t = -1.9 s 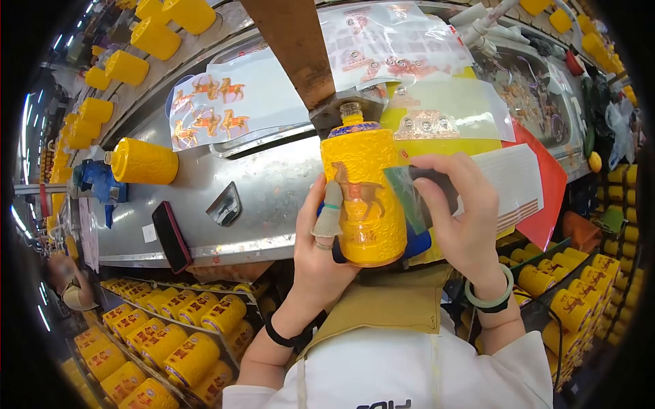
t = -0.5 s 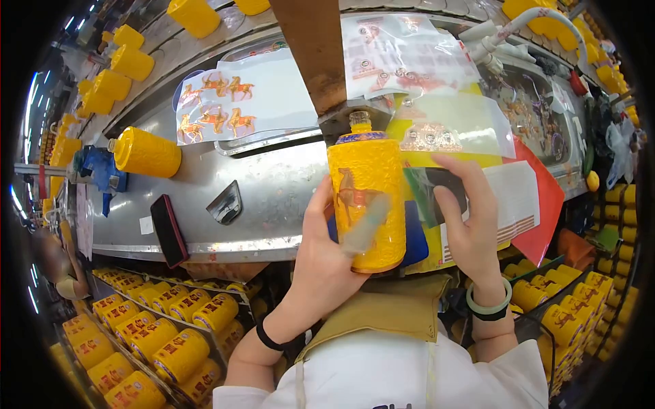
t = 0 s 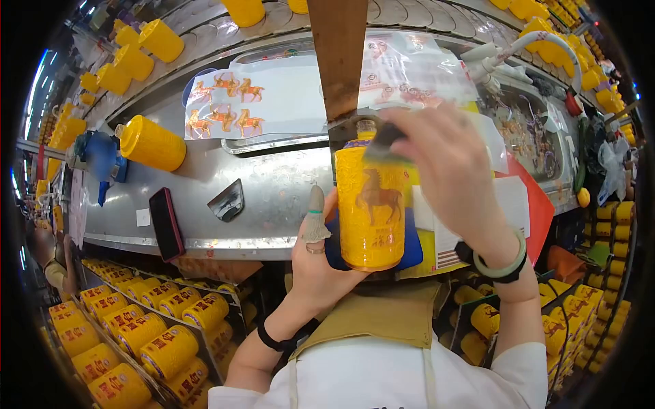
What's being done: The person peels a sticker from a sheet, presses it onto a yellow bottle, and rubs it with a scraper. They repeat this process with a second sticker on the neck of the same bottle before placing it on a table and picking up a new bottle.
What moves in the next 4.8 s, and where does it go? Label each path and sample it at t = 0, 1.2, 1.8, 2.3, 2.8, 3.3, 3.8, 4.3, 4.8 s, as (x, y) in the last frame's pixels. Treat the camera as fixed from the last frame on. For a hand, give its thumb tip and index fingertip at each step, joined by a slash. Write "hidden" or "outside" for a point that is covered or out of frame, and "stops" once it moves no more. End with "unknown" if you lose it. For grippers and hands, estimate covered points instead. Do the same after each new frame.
green scraper: (386, 144) (385, 260) (436, 156) (404, 216) (431, 206) (431, 196) (454, 195) (417, 189) (416, 191)
left hand: (381, 258)/(326, 189) (381, 259)/(341, 190) (378, 264)/(336, 192) (371, 259)/(337, 196) (374, 256)/(384, 206) (373, 258)/(361, 202) (298, 222)/(292, 163) (362, 190)/(335, 146) (359, 194)/(345, 160)
right hand: (405, 145)/(391, 117) (391, 289)/(377, 293) (456, 157)/(450, 134) (414, 204)/(418, 181) (444, 192)/(442, 177) (439, 187)/(439, 172) (432, 190)/(430, 162) (377, 195)/(398, 152) (378, 193)/(398, 151)

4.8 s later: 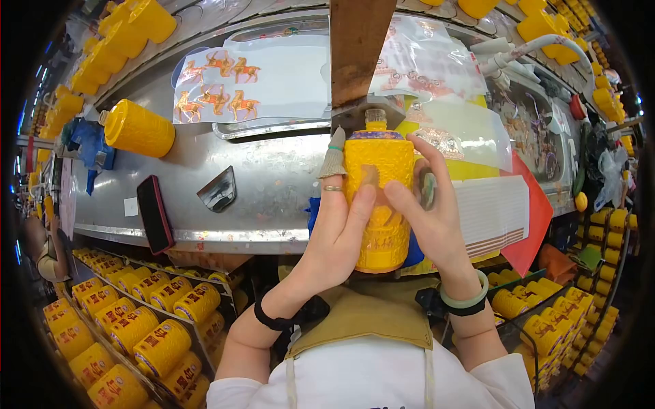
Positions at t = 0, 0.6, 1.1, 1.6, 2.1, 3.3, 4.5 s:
green scraper: (427, 190) (427, 189) (428, 189) (442, 189) (433, 190) (420, 213) (416, 248)
left hand: (367, 191)/(350, 151) (358, 172)/(342, 133) (369, 168)/(353, 126) (378, 184)/(351, 134) (380, 179)/(354, 130) (371, 276)/(367, 196) (379, 271)/(374, 234)
right hand: (386, 191)/(409, 145) (378, 195)/(407, 143) (386, 193)/(408, 147) (417, 179)/(411, 148) (445, 178)/(442, 160) (432, 197)/(433, 169) (424, 236)/(431, 217)

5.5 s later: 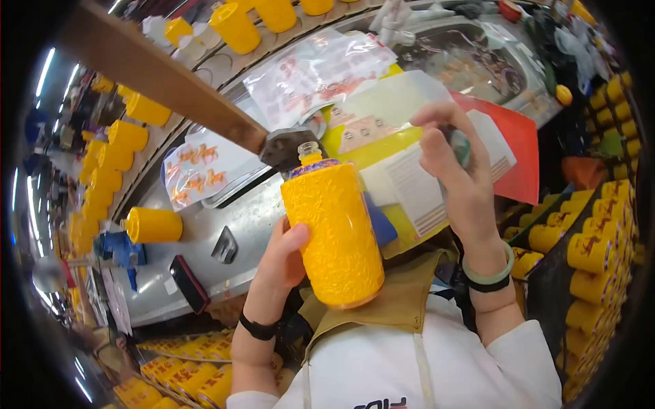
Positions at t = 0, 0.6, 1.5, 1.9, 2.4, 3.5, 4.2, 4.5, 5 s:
yellow bottle with horse sticker: (332, 231) (477, 296) (561, 388) (560, 380) hidden hidden hidden hidden hidden
green scraper: (460, 149) (532, 313) hidden hidden hidden (420, 85) (341, 195) (327, 263) (364, 242)
plain yellow bottle: hidden hidden hidden hidden hidden (196, 64) (145, 201) (266, 244) (317, 219)
left hand: (303, 223)/(325, 200) (439, 324)/(450, 213) (536, 249)/(564, 205) (526, 228)/(545, 175) (474, 245)/(485, 183) (195, 44)/(167, 50) (99, 211)/(104, 192) (199, 226)/(224, 186) (304, 200)/(295, 188)
right hand: (420, 139)/(415, 128) (513, 306)/(539, 299) unknown

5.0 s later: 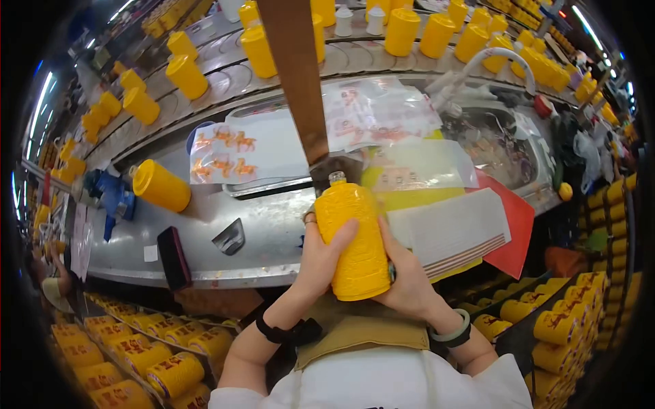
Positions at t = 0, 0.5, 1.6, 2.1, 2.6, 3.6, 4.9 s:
green scraper: (392, 271) (387, 264) (426, 240) (425, 254) hidden hidden hidden
plain yellow bottle: (351, 240) (348, 227) (348, 227) (348, 227) (347, 226) (189, 201) (192, 202)
plain yellow bottle: (162, 186) (162, 186) (164, 184) (168, 191) (166, 197) (243, 291) (342, 234)
left hand: (352, 220)/(339, 207) (364, 217)/(340, 201) (142, 157)/(135, 169) (159, 165)/(139, 169) (153, 175)/(129, 171) (159, 286)/(188, 223) (359, 226)/(331, 191)
right hand: (355, 286)/(380, 217) (366, 272)/(382, 214) (406, 239)/(405, 225) (404, 250)/(406, 236) (344, 203)/(346, 213) (207, 216)/(212, 187) (474, 129)/(475, 127)

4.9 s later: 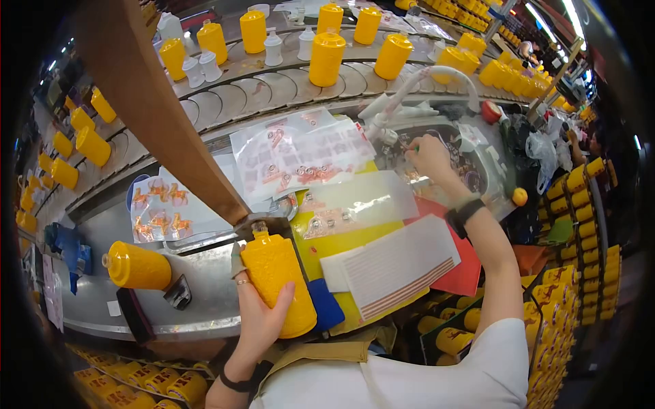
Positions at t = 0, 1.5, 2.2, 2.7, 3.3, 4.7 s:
green scraper: hidden hidden (298, 219) (300, 220) (311, 220) (311, 251)
plain yellow bottle: (278, 285) (274, 283) (268, 278) (265, 275) (268, 277) (271, 280)
purple patterned sticker strip: hidden (293, 214) (259, 241) (260, 243) (267, 243) (266, 241)
left hand: (286, 285)/(255, 253) (290, 285)/(243, 248) (289, 276)/(246, 243) (288, 272)/(244, 238) (280, 277)/(245, 243) (285, 278)/(252, 241)
right hand: (410, 155)/(412, 152) (316, 221)/(303, 214) (290, 232)/(263, 235) (293, 233)/(263, 235) (300, 230)/(274, 232) (283, 246)/(276, 239)

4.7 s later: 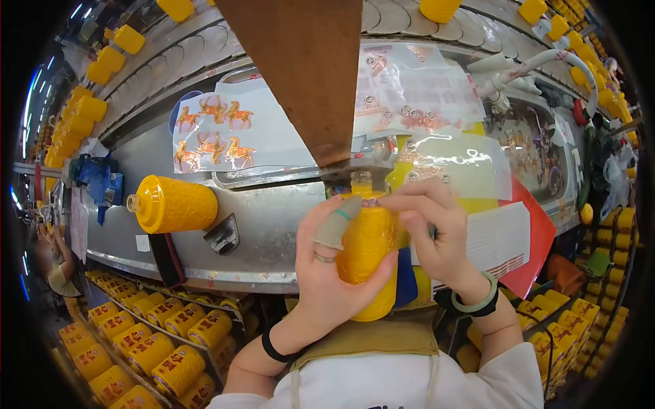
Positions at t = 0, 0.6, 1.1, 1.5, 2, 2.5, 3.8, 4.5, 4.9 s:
green scraper: (432, 231) (427, 232) (424, 234) (443, 226) (430, 233) (440, 241) (417, 245) (428, 238) (429, 239)
left hand: (380, 253)/(354, 202) (384, 253)/(355, 202) (388, 262)/(353, 203) (367, 263)/(338, 202) (381, 260)/(356, 207) (382, 262)/(352, 203) (373, 259)/(352, 207) (375, 259)/(360, 208) (373, 270)/(354, 207)
right hand: (395, 216)/(387, 203) (388, 217)/(382, 201) (389, 217)/(384, 198) (408, 210)/(403, 200) (390, 217)/(389, 203) (403, 223)/(402, 210) (381, 234)/(373, 202) (393, 229)/(388, 202) (394, 227)/(387, 202)

